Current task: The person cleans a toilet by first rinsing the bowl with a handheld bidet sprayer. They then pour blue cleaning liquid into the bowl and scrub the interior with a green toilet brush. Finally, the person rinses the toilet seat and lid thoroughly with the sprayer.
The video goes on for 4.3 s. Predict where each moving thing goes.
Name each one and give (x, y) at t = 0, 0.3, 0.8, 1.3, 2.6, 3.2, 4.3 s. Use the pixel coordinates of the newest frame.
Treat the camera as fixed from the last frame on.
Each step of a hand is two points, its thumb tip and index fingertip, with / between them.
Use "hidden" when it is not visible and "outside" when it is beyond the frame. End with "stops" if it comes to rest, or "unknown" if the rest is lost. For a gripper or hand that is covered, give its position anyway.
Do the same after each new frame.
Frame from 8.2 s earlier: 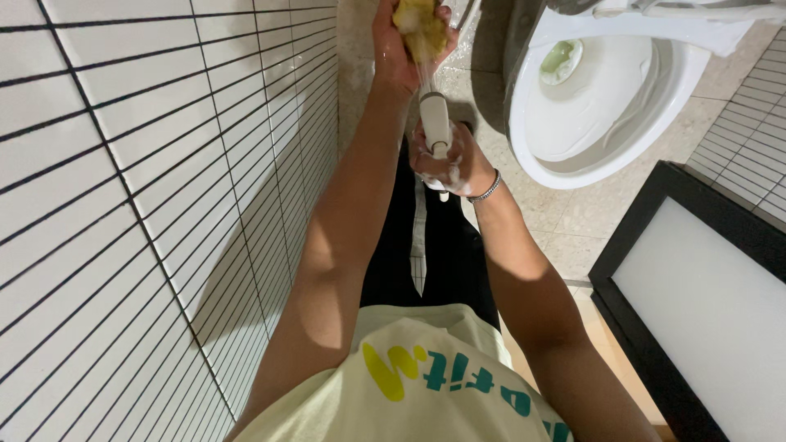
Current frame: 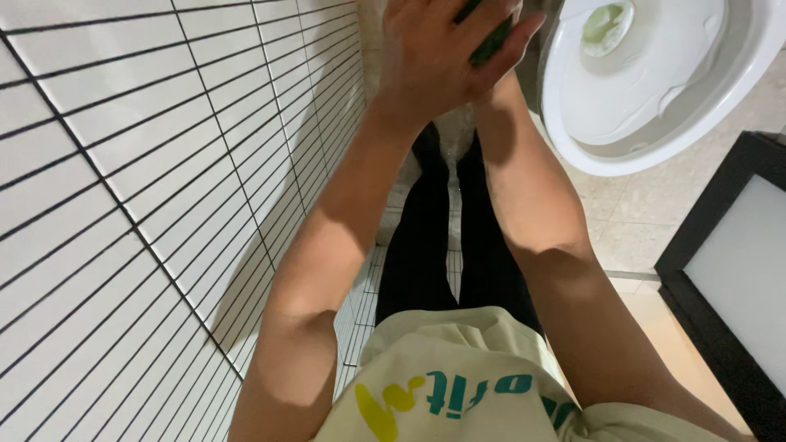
white handheld bidet sprayer: hidden hidden hidden (494, 20) (487, 10) (463, 11) (519, 29)
yellow and green sponge: hidden (490, 46) (485, 41) (467, 40) (404, 15) outside outside
right hand: outside (503, 5)/(472, 3) (488, 13)/(463, 11) (473, 14)/(455, 12) outside outside outside/(503, 39)

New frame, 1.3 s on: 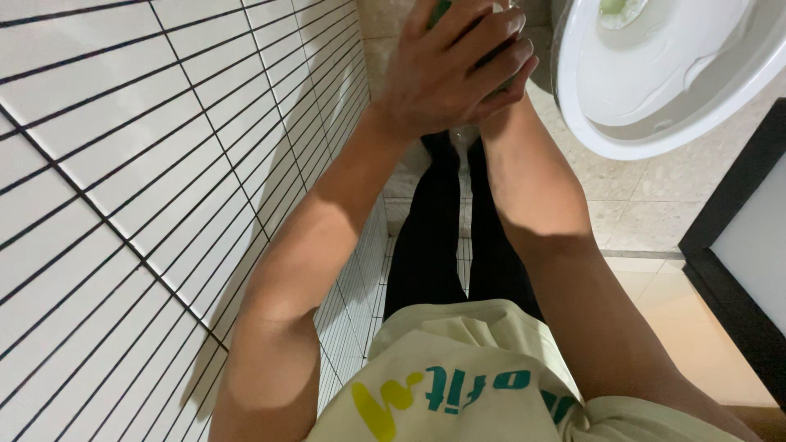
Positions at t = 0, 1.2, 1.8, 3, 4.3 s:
white handheld bidet sprayer: (501, 6) outside outside outside outside
yellow and green sponge: (473, 37) (404, 16) outside outside hidden
left hand: (506, 68)/(516, 52) outside outside outside unknown
right hand: (478, 2)/outside outside outside outside/(511, 28) (706, 303)/(696, 279)

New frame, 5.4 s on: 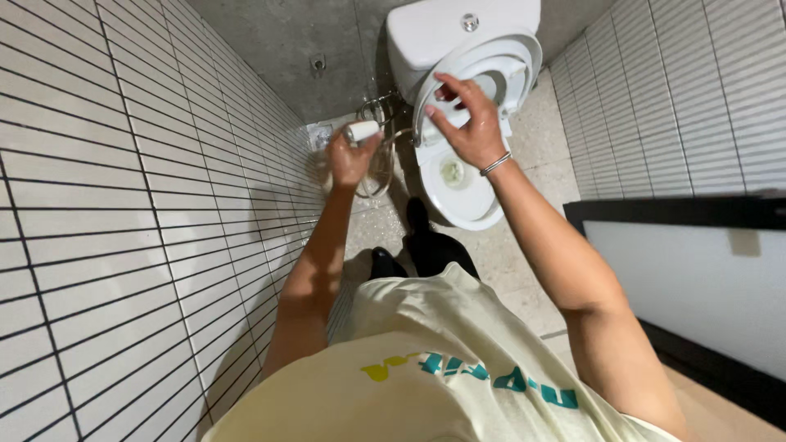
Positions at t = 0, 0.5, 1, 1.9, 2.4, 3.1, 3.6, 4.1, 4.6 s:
white handheld bidet sprayer: (361, 131) (308, 73) (302, 63) (314, 47) stops
blue toilet cleaner bottle: hidden hidden outside (542, 237) (550, 228) (569, 213) (486, 188) (470, 186) (521, 165)
yellow bottle cap: hidden hidden hidden (604, 248) (599, 217) (495, 219) (457, 220) (429, 242) (423, 247)
left hand: (381, 134)/(370, 120) (319, 70)/(301, 68) (308, 56)/(293, 57) (473, 106)/(480, 99) (596, 225)/(621, 218) (593, 201)/(619, 188) (461, 212)/(457, 210) (435, 234)/(431, 233) (430, 240)/(428, 239)
right hand: (427, 110)/(436, 71) outside (523, 6)/outside (502, 234)/(530, 220) (518, 238)/(574, 221) (548, 223)/(584, 198) (474, 194)/(492, 191) (467, 196)/(478, 186) (521, 174)/(512, 166)

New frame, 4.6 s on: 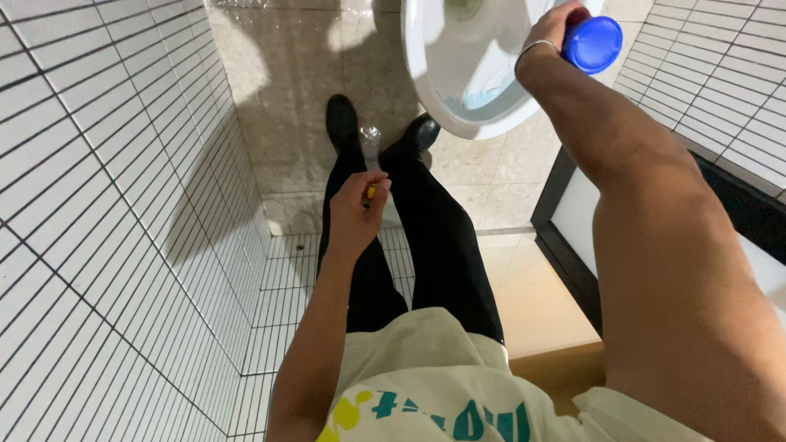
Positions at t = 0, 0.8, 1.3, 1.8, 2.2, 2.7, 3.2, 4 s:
blue toilet cleaner bottle: (587, 41) (502, 75) (546, 67) (597, 57) (556, 102) (495, 166) (520, 179) outside
yellow bottle cap: (371, 192) (352, 193) (361, 191) (377, 192) (399, 171) (509, 148) (556, 171) hidden
left hand: (387, 183)/(383, 176) (368, 184)/(366, 179) (378, 185)/(375, 179) (393, 185)/(390, 179) (413, 171)/(403, 160) (515, 160)/(510, 135) (556, 184)/(568, 157) unknown
right hand: (577, 59)/(571, 33) (512, 50)/(502, 74) unknown

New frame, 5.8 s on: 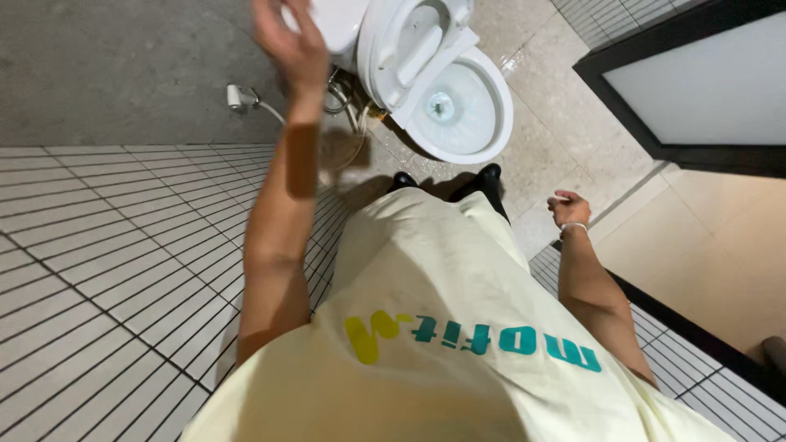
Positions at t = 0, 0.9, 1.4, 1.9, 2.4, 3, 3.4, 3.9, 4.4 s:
right hand: (549, 193)/(554, 188) (602, 190)/(599, 191) (600, 149)/(594, 145) (715, 172)/(690, 179) (718, 240)/(699, 236) (711, 274)/(700, 268) (691, 246)/(678, 241) (699, 249)/(681, 246) (654, 225)/(650, 229)

